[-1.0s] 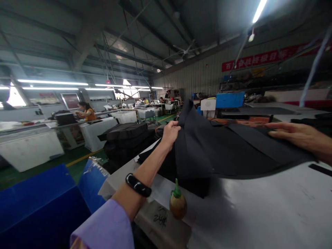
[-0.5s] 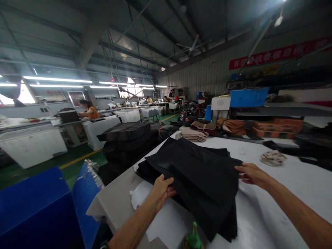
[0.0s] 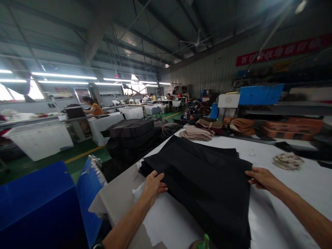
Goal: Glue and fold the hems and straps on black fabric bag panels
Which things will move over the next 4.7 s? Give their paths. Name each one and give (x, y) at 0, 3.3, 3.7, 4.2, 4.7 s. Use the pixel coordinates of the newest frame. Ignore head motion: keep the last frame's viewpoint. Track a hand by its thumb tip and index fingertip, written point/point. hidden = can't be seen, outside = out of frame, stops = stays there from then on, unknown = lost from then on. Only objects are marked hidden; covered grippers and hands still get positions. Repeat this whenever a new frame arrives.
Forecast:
black fabric bag panel with straps: (203, 181) (188, 160) stops
left hand: (165, 173)/(164, 174) outside outside outside outside/(173, 245)
right hand: (244, 170)/(249, 173) outside outside outside unknown

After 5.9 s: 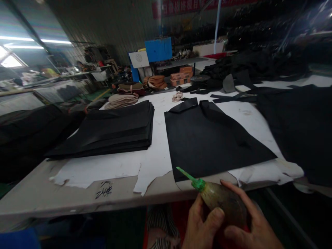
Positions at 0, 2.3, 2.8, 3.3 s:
glue bottle with green nozzle: (222, 204) hidden hidden (233, 194)
left hand: (222, 214)/(218, 189) (192, 167)/(195, 157) stops

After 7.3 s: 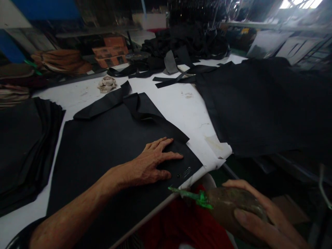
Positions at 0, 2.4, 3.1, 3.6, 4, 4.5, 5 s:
black fabric bag panel with straps: (114, 159) (116, 172) (123, 162) (125, 161) (124, 161) (123, 160) (119, 162)
glue bottle with green nozzle: (236, 209) outside stops
left hand: (167, 175)/(182, 157) outside (175, 172)/(180, 169) (173, 179)/(179, 176) (168, 186)/(179, 178) (170, 191)/(179, 180) (167, 197)/(178, 186)
right hand: (232, 203)/(222, 187) (201, 158)/(196, 155) (198, 163)/(191, 159) (202, 166)/(195, 164) (195, 166)/(195, 164) (188, 166)/(194, 162) (199, 161)/(194, 159)

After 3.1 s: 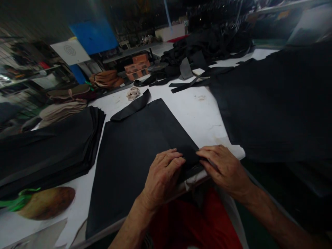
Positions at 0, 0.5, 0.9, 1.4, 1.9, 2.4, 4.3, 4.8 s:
black fabric bag panel with straps: (140, 152) (141, 152) (141, 152) (141, 152) (140, 152) (143, 155) (159, 150) (153, 151)
left hand: (180, 165)/(186, 163) (179, 172)/(184, 170) (175, 177)/(185, 172) (177, 182)/(185, 174) (174, 186)/(184, 179) (177, 189)/(185, 178) unknown
right hand: (203, 160)/(196, 156) (208, 164)/(202, 162) (201, 163)/(202, 162) (196, 164)/(201, 160) (206, 160)/(201, 158) (200, 179)/(187, 176) (127, 112)/(118, 105) (131, 114)/(131, 111)

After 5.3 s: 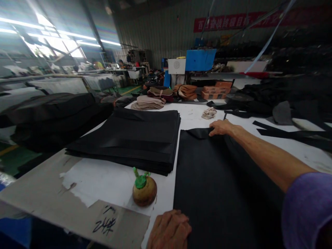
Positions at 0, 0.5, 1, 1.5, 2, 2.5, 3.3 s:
black fabric bag panel with straps: (220, 180) (245, 203) (245, 201) (248, 203) (245, 202) (244, 201) (245, 198)
left hand: (181, 225)/(190, 231) (181, 227)/(193, 227) (180, 226)/(193, 227) (188, 225)/(194, 219) (191, 228)/(195, 219) (189, 231)/(198, 227) outside
right hand: (210, 131)/(210, 127) (244, 168)/(246, 167) (223, 245)/(213, 243) outside/(201, 248) outside outside outside

